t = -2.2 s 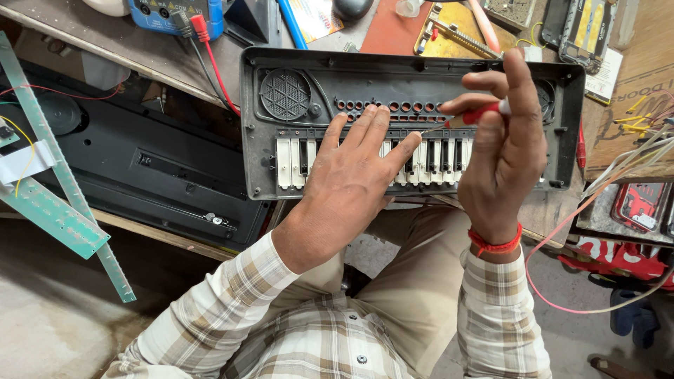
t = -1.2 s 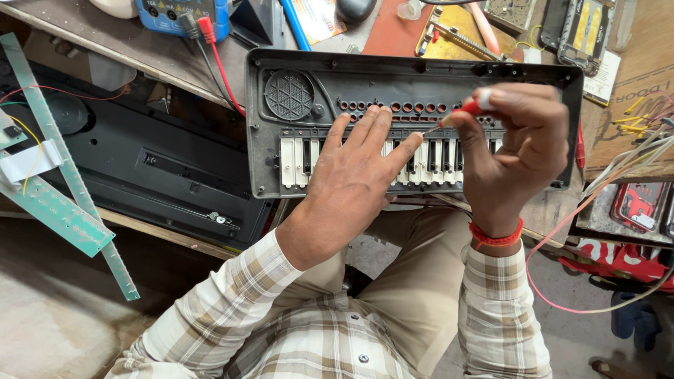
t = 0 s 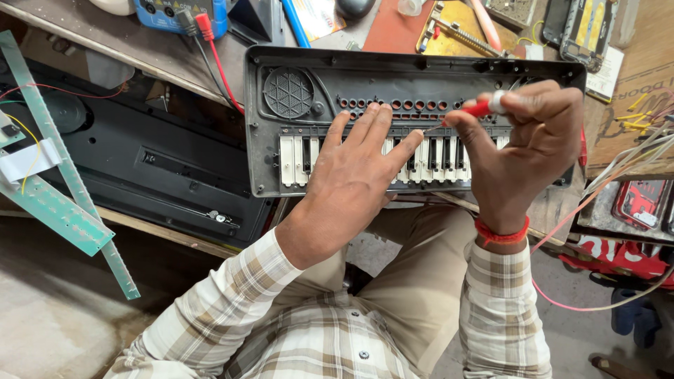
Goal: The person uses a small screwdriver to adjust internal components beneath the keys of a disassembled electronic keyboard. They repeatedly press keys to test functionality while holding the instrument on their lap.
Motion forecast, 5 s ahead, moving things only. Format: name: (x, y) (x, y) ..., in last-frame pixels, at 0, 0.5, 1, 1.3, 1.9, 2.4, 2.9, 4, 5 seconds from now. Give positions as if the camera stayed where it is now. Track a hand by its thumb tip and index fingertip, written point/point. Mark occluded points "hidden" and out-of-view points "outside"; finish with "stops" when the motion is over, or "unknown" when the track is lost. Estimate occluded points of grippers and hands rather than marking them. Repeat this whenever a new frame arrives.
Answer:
small red screwdriver with white cap: (474, 109) (469, 115) (462, 114) (459, 118) (458, 120) (464, 120) (479, 122) (483, 122) (469, 147)
left hand: (382, 188)/(418, 128) (384, 179)/(420, 127) (382, 185)/(417, 129) (385, 191)/(417, 131) (387, 199)/(429, 130) (393, 201)/(430, 138) (394, 200)/(434, 140) (390, 202)/(431, 138) (387, 203)/(435, 139)
right hand: (446, 109)/(510, 97) (449, 113)/(506, 106) (451, 117)/(497, 112) (446, 122)/(491, 113) (437, 129)/(481, 121) (449, 124)/(485, 120) (454, 112)/(499, 121) (470, 118)/(502, 125) (455, 140)/(488, 147)

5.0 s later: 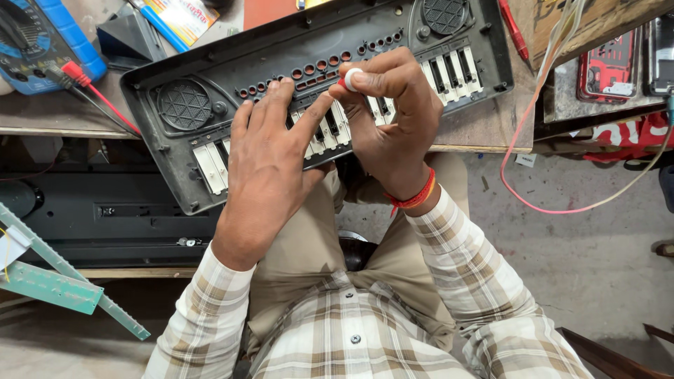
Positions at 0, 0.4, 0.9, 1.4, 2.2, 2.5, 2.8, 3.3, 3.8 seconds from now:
small red screwdriver with white cap: (345, 84) (344, 85) (342, 86) (351, 79) (399, 42) (363, 97) (354, 103) (353, 107) (353, 114)
right hand: (334, 82)/(358, 77) (331, 85)/(358, 80) (330, 86)/(358, 84) (337, 84)/(367, 74) (381, 44)/(377, 28) (340, 117)/(341, 96) (339, 116)/(338, 97) (342, 118)/(336, 99) (338, 122)/(333, 100)

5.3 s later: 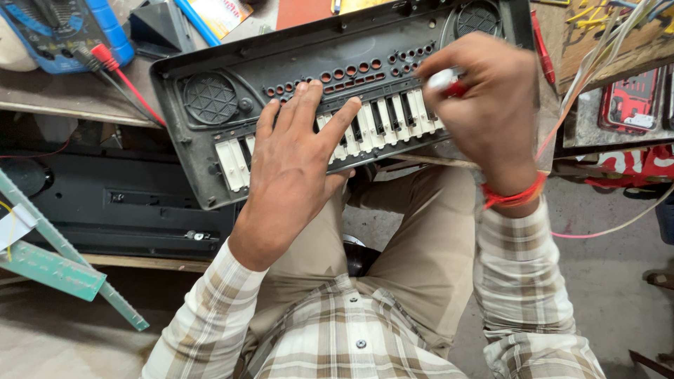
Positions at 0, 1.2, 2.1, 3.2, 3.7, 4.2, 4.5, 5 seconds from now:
small red screwdriver with white cap: (455, 87) (489, 63) (486, 68) (526, 25) (527, 26) (527, 27) (533, 24) (523, 26)
right hand: (439, 80)/(423, 68) (462, 70)/(459, 58) (456, 69)/(454, 58) (507, 33)/outside (510, 37)/outside (515, 32)/(556, 5) (520, 19)/(560, 2) (504, 33)/(553, 1)

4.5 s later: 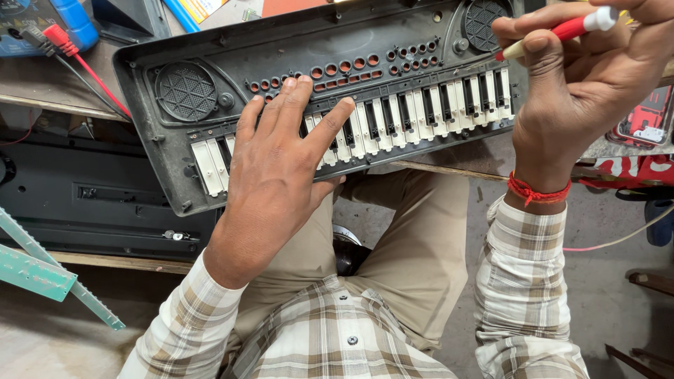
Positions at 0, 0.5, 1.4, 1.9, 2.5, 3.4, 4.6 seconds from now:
small red screwdriver with white cap: (554, 34) (543, 35) (540, 38) (531, 39) (529, 34) (528, 37) (518, 39)
right hand: (539, 26)/(588, 11) (520, 42)/(581, 10) (515, 43)/(575, 10) (501, 32)/(562, 18) (509, 31)/(567, 14) (512, 28)/(570, 21) (514, 36)/(565, 28)

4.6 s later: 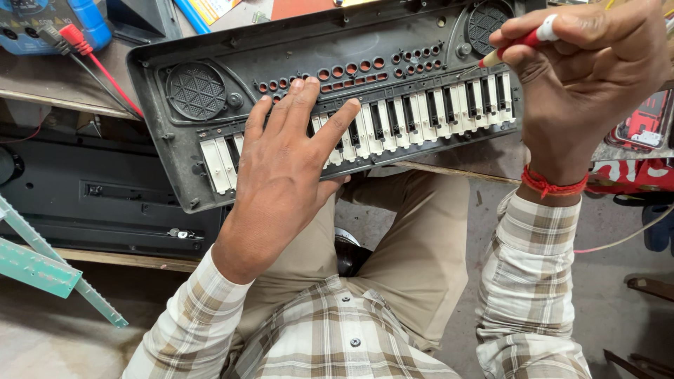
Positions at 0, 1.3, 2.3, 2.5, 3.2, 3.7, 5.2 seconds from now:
small red screwdriver with white cap: (520, 43) (517, 43) (531, 37) (520, 43) (522, 39) (511, 34) (509, 76)
right hand: (516, 40)/(565, 33) (513, 40)/(559, 33) (511, 23)/(571, 22) (511, 38)/(567, 38) (510, 30)/(564, 37) (503, 33)/(552, 32) (495, 69)/(531, 79)

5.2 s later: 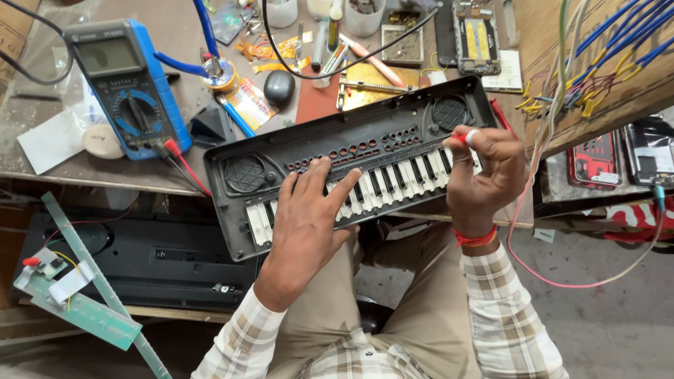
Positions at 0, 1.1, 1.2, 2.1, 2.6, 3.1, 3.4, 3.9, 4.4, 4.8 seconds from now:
small red screwdriver with white cap: (461, 139) (476, 137) (476, 137) (475, 133) (471, 136) (221, 318) (212, 290) (230, 278) (234, 274) (235, 274)
left hand: (351, 230)/(355, 169) (356, 232)/(358, 175) (356, 232)/(359, 175) (208, 225)/(197, 213) (226, 282)/(222, 277) (221, 294)/(212, 291) (223, 297)/(213, 293) (229, 286)/(216, 289) (234, 289)/(219, 287) (229, 286)/(221, 287)
right hand: (451, 135)/(475, 139) (468, 133)/(491, 134) (472, 133)/(495, 131) (473, 130)/(495, 129) (468, 130)/(489, 130) (226, 319)/(205, 318) (220, 292)/(204, 283) (229, 282)/(218, 270) (231, 281)/(222, 267) (231, 282)/(223, 266)

